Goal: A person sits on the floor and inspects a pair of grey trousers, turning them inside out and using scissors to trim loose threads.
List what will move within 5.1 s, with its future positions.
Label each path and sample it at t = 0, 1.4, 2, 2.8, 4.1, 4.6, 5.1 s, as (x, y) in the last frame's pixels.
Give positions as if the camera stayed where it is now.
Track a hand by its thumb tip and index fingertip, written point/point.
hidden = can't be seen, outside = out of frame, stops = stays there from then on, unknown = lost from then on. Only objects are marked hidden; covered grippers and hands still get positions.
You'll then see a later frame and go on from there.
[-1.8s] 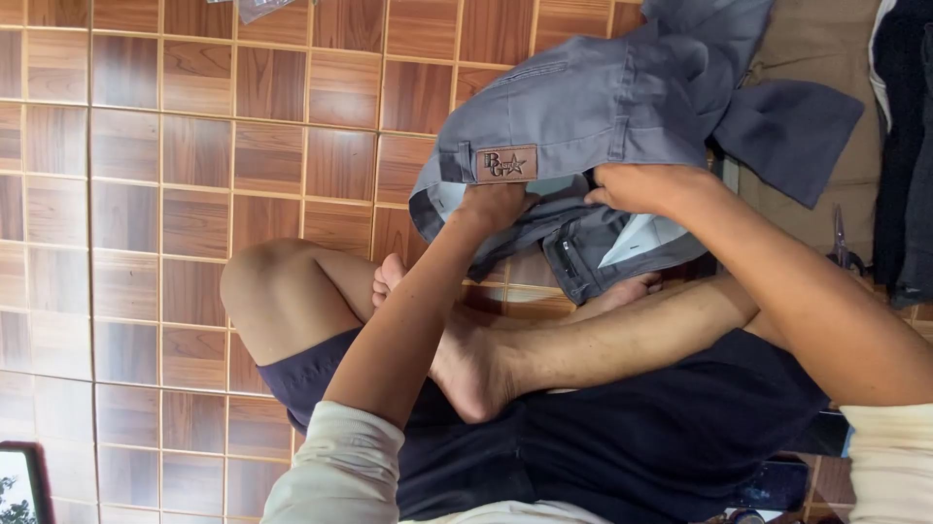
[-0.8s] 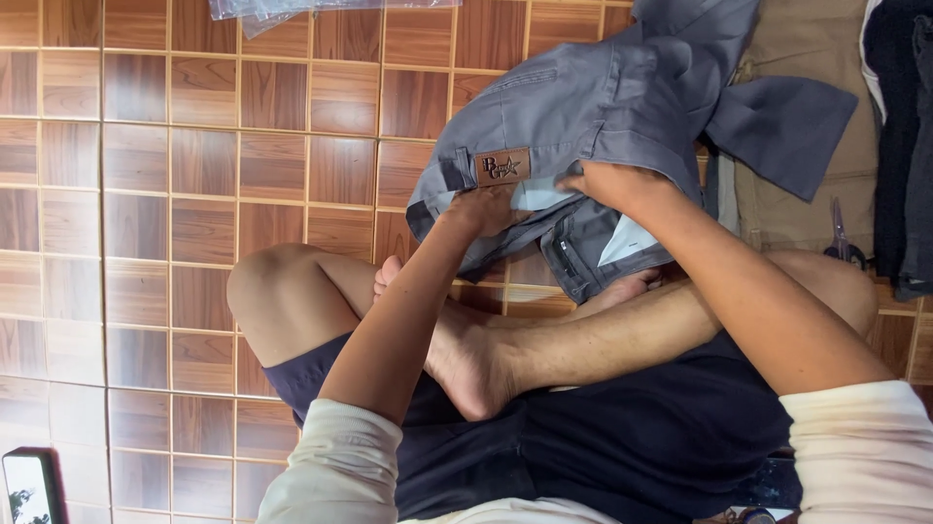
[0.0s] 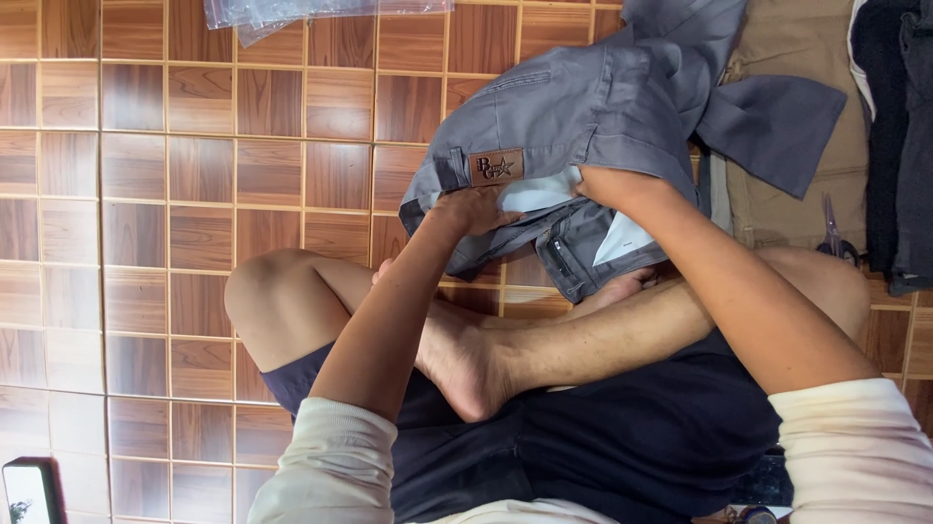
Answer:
grey trousers: (598, 135) (604, 116) (597, 119) (592, 126) (598, 126) (598, 121) (601, 129)
left hand: (525, 209)/(500, 193) (522, 188)/(540, 159) (549, 158)/(528, 147) (515, 170)/(514, 165) (516, 182)/(531, 167) (515, 201)/(514, 167) (532, 197)/(529, 196)
right hand: (557, 188)/(593, 186) (587, 146)/(603, 153) (582, 137)/(550, 111) (567, 164)/(563, 153) (560, 169)/(560, 169) (560, 188)/(560, 181) (530, 223)/(528, 212)

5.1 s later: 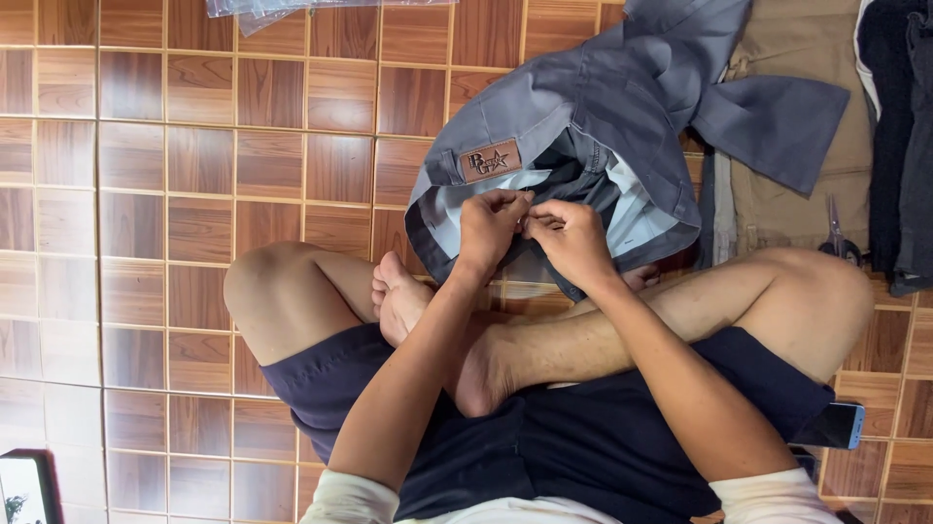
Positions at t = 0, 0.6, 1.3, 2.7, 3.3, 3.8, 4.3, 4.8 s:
grey trousers: (598, 131) (596, 131) (595, 135) (600, 128) (599, 130) (598, 127) (605, 137) (612, 116)
black-handled scissors: (837, 237) (831, 237) (832, 248) (558, 207) (545, 202) (554, 212) (878, 216) (859, 225)
left hand: (529, 198)/(526, 197) (512, 163)/(504, 164) (521, 208)/(515, 205) (511, 178)/(505, 180) (514, 181)/(507, 185) (494, 164)/(491, 168) (241, 205)/(181, 152) (443, 220)/(424, 171)
right hand: (527, 224)/(525, 213) (829, 261)/(848, 254) (862, 283)/(858, 266) (555, 236)/(601, 207) (551, 227)/(588, 196) (555, 236)/(589, 211) (861, 234)/(907, 226) (734, 193)/(784, 141)

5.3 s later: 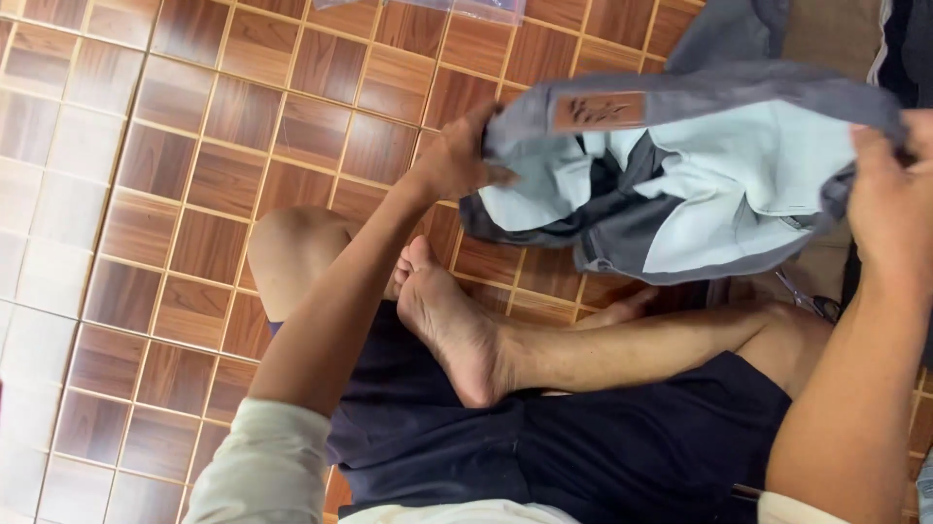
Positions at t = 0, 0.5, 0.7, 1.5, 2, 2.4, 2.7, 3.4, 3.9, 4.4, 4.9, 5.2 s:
grey trousers: (685, 160) (631, 167) (629, 167) (644, 175) (630, 172) (622, 174) (618, 168) (628, 176) (630, 183) (711, 202) (664, 185) (658, 180)
left hand: (508, 181)/(507, 112) (468, 171)/(465, 169) (444, 170)/(448, 180) (477, 201)/(446, 149) (477, 188)/(462, 146) (468, 191)/(452, 129) (493, 219)/(453, 132) (447, 216)/(443, 145) (468, 225)/(465, 146) (467, 223)/(536, 144) (487, 199)/(473, 151) (484, 180)/(470, 162)
right hand: (869, 133)/(870, 126) (542, 228)/(533, 217) (570, 217)/(567, 205) (578, 214)/(605, 143) (593, 206)/(603, 183) (596, 194)/(623, 205) (560, 187)/(555, 176) (552, 226)/(531, 196) (670, 207)/(621, 121) (855, 82)/(859, 78) (653, 51)/(667, 42) (523, 109)/(518, 82)

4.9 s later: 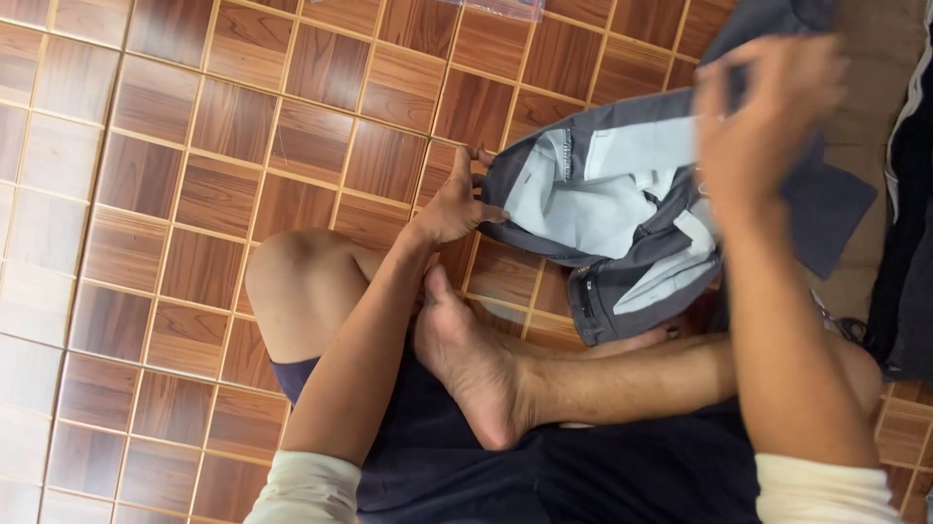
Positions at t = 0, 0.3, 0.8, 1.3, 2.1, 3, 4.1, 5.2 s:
grey trousers: (671, 189) (648, 167) (624, 144) (639, 154) (634, 155) (624, 146) stops
left hand: (499, 218)/(485, 163) (492, 190)/(475, 167) (484, 165)/(475, 172) (483, 190)/(483, 180) (485, 200)/(487, 187) (512, 185)/(510, 173) (511, 194)/(513, 181) (507, 193)/(511, 183)
right hand: (709, 73)/(732, 69) (544, 117)/(540, 85) (545, 141)/(555, 95) (534, 152)/(563, 101) (507, 198)/(503, 151) (518, 178)/(519, 166) stops

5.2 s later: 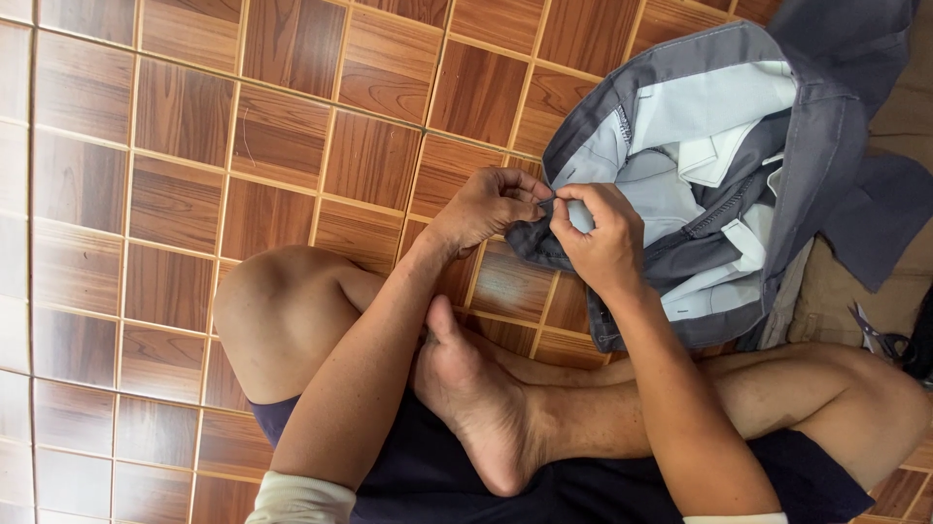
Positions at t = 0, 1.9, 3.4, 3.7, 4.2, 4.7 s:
grey trousers: (707, 178) (790, 241) (795, 248) (800, 249) (767, 233) (770, 233)
black-handled scissors: (875, 336) hidden (635, 341) (638, 340) outside hidden
left hand: (539, 216)/(543, 199) (601, 272)/(592, 243) (594, 283)/(588, 250) (596, 284)/(588, 249) (558, 247)/(553, 239) (541, 294)/(534, 278)
right hand: (562, 200)/(559, 193) (931, 394)/outside (607, 343)/(647, 349) (609, 336)/(646, 349) outside (886, 347)/(882, 356)

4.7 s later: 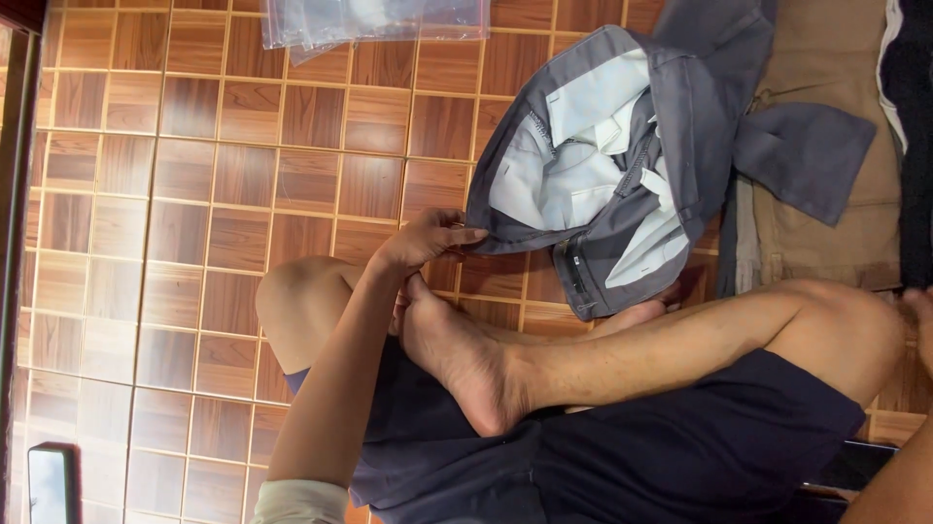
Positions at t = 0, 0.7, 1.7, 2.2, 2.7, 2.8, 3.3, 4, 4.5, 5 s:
grey trousers: (627, 157) (623, 109) (620, 157) (593, 162) (584, 173) (581, 171) (594, 174) (584, 165) (571, 176) (565, 162)
left hand: (478, 236)/(480, 234) (422, 162)/(401, 122) (560, 208)/(551, 179) (557, 188)/(544, 166) (529, 213)/(531, 166) (545, 208)/(531, 168) (508, 187)/(501, 165) (535, 192)/(511, 196) (550, 201)/(514, 176) (525, 170)/(525, 150)
right hand: (912, 293)/(916, 305) (791, 130)/(838, 85) (736, 174)/(734, 176) (608, 205)/(649, 140) (643, 205)/(697, 162) (622, 202)/(650, 220) (668, 161)/(685, 135) (559, 198)/(541, 187) (594, 175)/(599, 128) (592, 252)/(583, 239)

